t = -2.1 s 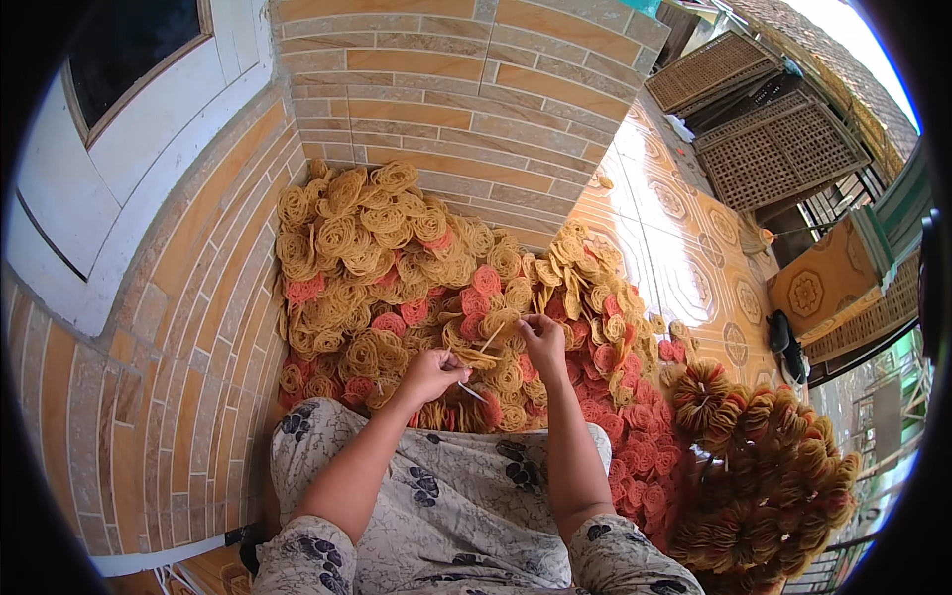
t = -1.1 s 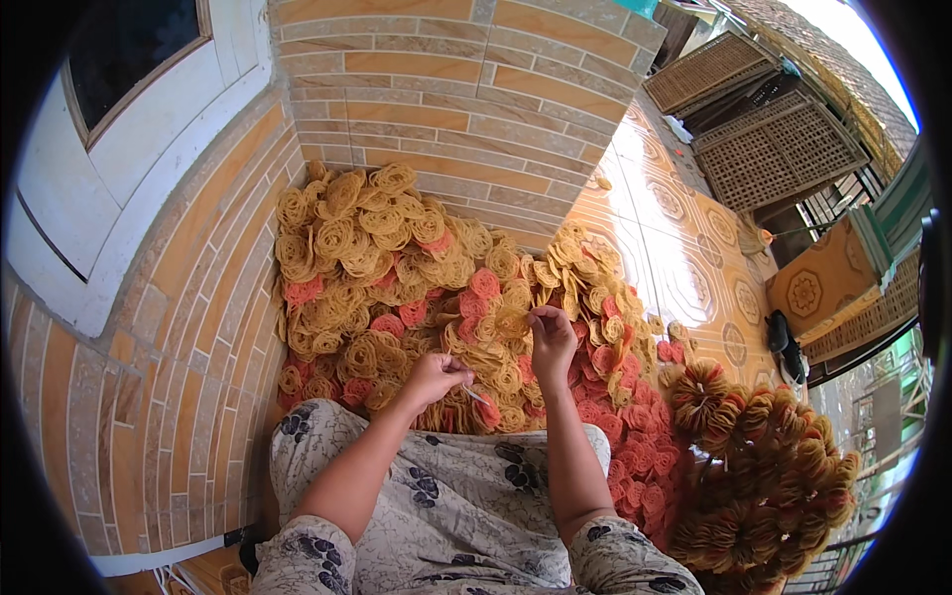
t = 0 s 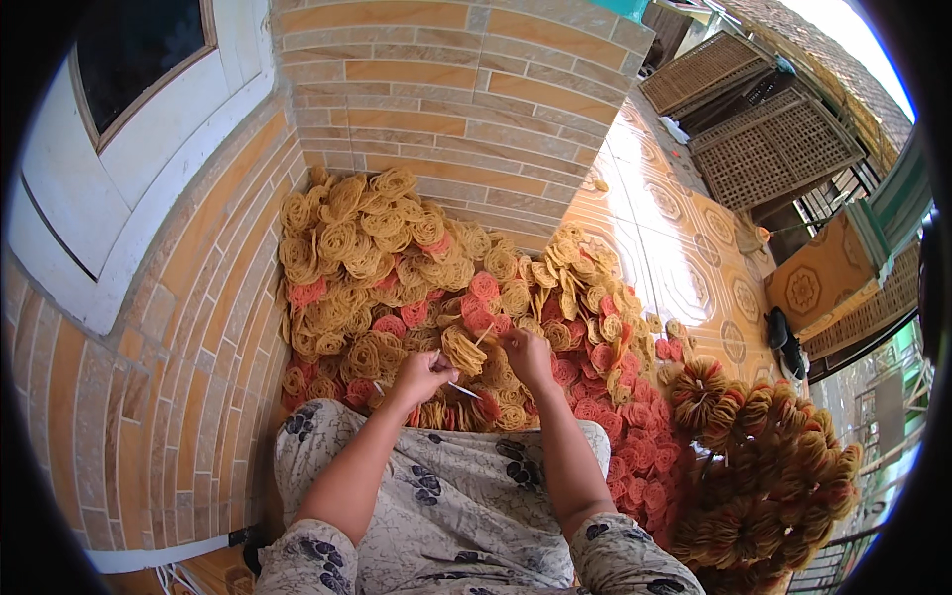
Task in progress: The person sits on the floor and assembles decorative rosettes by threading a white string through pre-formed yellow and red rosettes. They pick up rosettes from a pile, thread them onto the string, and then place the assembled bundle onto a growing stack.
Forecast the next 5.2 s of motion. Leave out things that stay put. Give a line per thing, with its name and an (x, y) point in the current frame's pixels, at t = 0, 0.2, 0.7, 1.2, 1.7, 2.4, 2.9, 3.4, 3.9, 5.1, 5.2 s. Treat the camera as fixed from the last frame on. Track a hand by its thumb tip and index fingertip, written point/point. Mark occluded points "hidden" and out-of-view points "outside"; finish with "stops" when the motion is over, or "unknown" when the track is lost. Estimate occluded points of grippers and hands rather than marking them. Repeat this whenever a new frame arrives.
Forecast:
white string of yellow and red rosettes: (466, 366) (468, 366) (468, 366) (466, 368) (468, 367) (454, 353) (466, 357) (478, 363) (474, 361) (482, 363) (486, 366)
left hand: (454, 375)/(447, 371) (461, 376)/(454, 374) (462, 375)/(455, 374) (456, 380)/(448, 378) (460, 380)/(453, 378) (449, 362)/(442, 361) (455, 366)/(450, 364) (464, 377)/(457, 374) (464, 376)/(458, 374) (470, 378)/(460, 375) (474, 379)/(462, 375)
right hand: (502, 337)/(507, 330) (516, 323)/(514, 327) (505, 331)/(509, 325) (513, 331)/(516, 338) (511, 326)/(513, 321) (492, 295)/(495, 288) (496, 315)/(497, 313) (522, 325)/(516, 330) (513, 340)/(511, 338) (526, 342)/(527, 340) (519, 343)/(522, 339)

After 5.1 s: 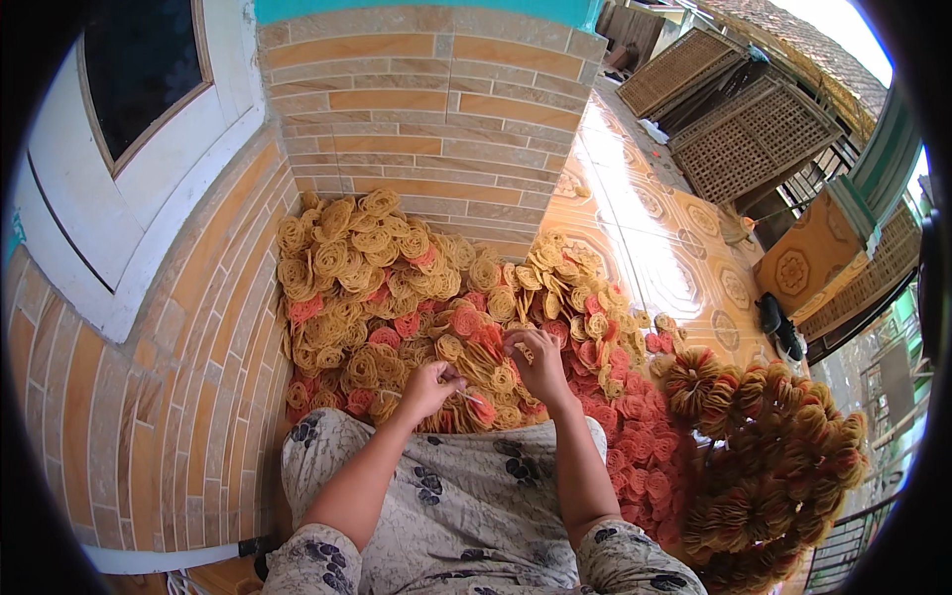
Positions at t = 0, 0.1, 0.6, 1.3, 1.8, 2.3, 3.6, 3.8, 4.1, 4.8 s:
white string of yellow and red rosettes: (474, 366) (478, 368) (457, 414) (479, 413) (474, 403) (464, 393) (467, 387) stops
left hand: (464, 382)/(455, 380) (468, 382)/(457, 379) (364, 341)/(373, 347) (478, 390)/(476, 388) (467, 382)/(465, 386) (452, 370)/(450, 372) (460, 379)/(459, 382) stops
right hand: (514, 342)/(515, 341) (507, 344)/(509, 340) (565, 347)/(576, 346) (497, 340)/(502, 332) (514, 351)/(517, 354) (494, 354)/(482, 336) (510, 332)/(509, 335) (494, 344)/(493, 345) (503, 348)/(510, 342) (496, 369)/(504, 355)

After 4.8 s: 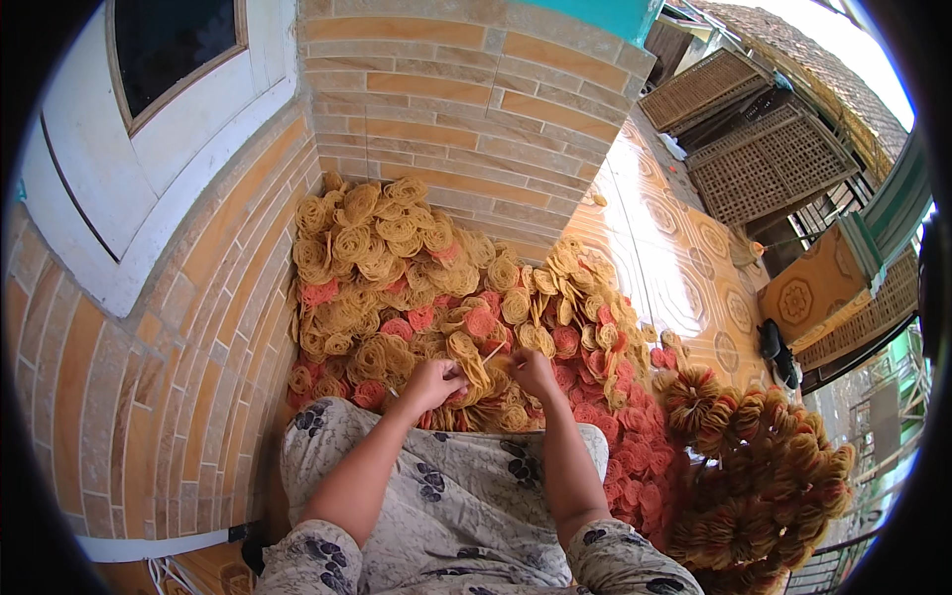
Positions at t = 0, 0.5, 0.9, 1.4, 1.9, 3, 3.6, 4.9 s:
left hand: (467, 379)/(463, 381) (470, 381)/(466, 384) (468, 380)/(464, 382) (471, 375)/(466, 379) (469, 376)/(464, 378) (470, 374)/(465, 378) (469, 376)/(465, 377) (455, 361)/(451, 364)
right hand: (504, 369)/(512, 356) (511, 364)/(508, 347) (538, 333)/(543, 329) (516, 343)/(516, 332) (517, 354)/(514, 337) (556, 333)/(559, 318) (512, 340)/(508, 317) (486, 312)/(481, 301)

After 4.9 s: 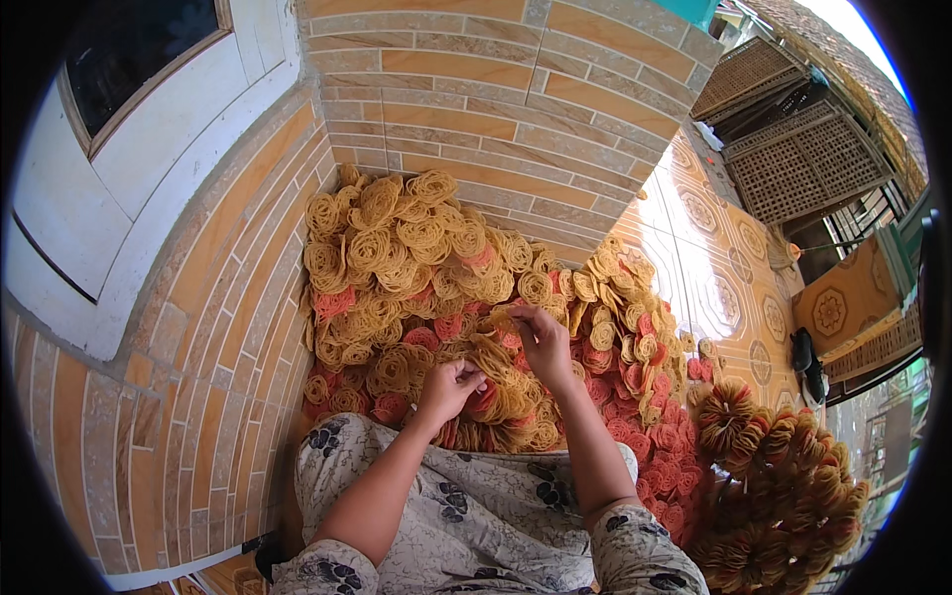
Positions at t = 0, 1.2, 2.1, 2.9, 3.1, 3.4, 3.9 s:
white string of yellow and red rosettes: (497, 384) (495, 385) (507, 388) (506, 388) (507, 388) (514, 392) (507, 437)
red rosette: hidden hidden hidden (542, 345) (534, 345) (538, 366) (616, 399)
left hand: (484, 374)/(480, 375) (480, 369)/(477, 372) (492, 387)/(487, 388) (492, 389)/(486, 390) (493, 387)/(487, 388) (500, 392)/(495, 387) (359, 331)/(382, 348)
right hand: (521, 323)/(515, 312) (536, 324)/(534, 325) (541, 364)/(545, 356) (559, 345)/(558, 343) (552, 354)/(553, 345) (548, 361)/(547, 362) (644, 382)/(644, 383)

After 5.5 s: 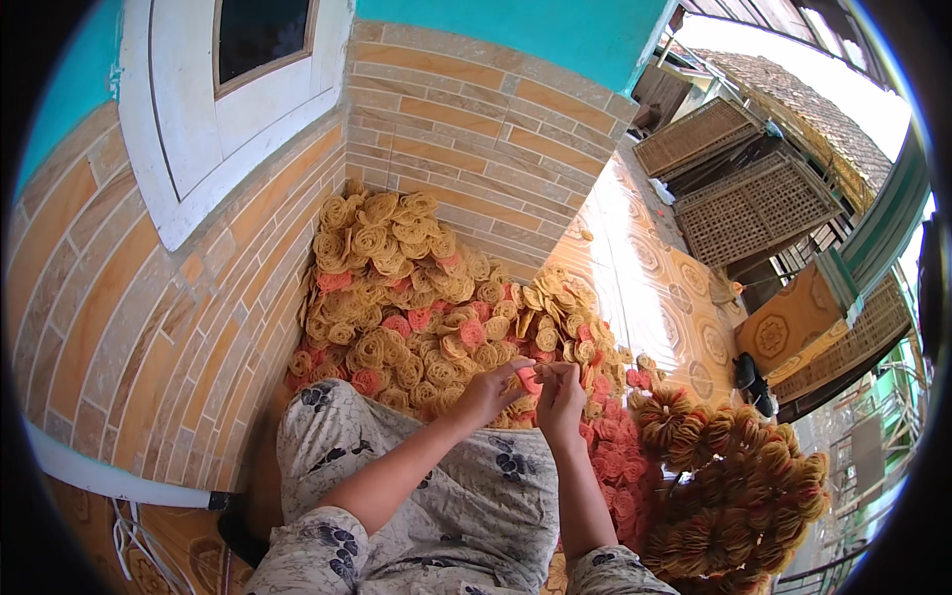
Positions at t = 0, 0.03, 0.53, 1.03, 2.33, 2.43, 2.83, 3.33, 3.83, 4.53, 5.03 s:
white string of yellow and red rosettes: (513, 394) (513, 394) (516, 393) (505, 396) (484, 485) (477, 482) (471, 470) (484, 425) (480, 444) (475, 409) (519, 531)
left hand: (528, 392)/(525, 357) (531, 394)/(531, 357) (523, 385)/(519, 375) (511, 369)/(505, 367) (513, 451)/(520, 431) (513, 453)/(526, 417) (458, 430)/(461, 422) (388, 340)/(394, 344) (439, 366)/(441, 370) (362, 343)/(372, 346) (424, 477)/(428, 477)
right hand: (545, 372)/(547, 372) (545, 371)/(547, 371) (563, 353)/(562, 358) (542, 361)/(547, 358) (459, 469)/(455, 450) (461, 463)/(457, 452) (492, 442)/(486, 443) (611, 480)/(613, 476) (602, 431)/(599, 433) (637, 421)/(637, 424) (655, 513)/(655, 517)

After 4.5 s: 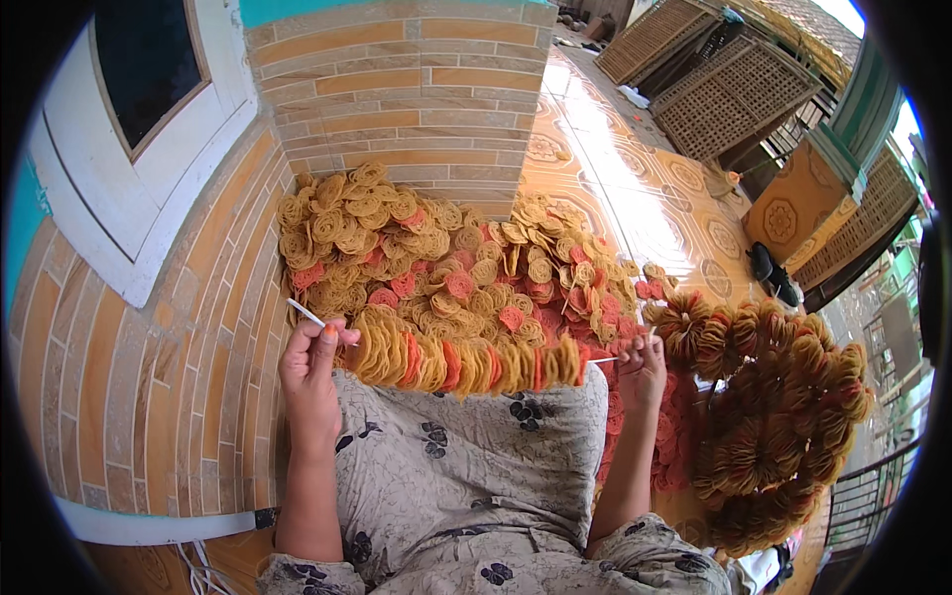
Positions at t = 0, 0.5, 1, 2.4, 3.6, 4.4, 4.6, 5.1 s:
white string of yellow and red rosettes: (464, 364) (553, 478) (559, 456) (473, 406) (452, 407) (469, 397) (464, 412) (457, 406)
left hand: (325, 330)/(337, 330) (445, 442)/(450, 442) (456, 409)/(460, 411) (478, 380)/(474, 382) (454, 374)/(447, 371) (427, 413)/(424, 415) (425, 420)/(423, 424) (419, 403)/(426, 404)
right hand: (650, 337)/(651, 340) (694, 432)/(695, 437) (694, 415)/(695, 421) (492, 391)/(495, 380) (472, 359)/(464, 366) (515, 394)/(507, 396) (501, 406)/(496, 413) (503, 388)/(488, 387)

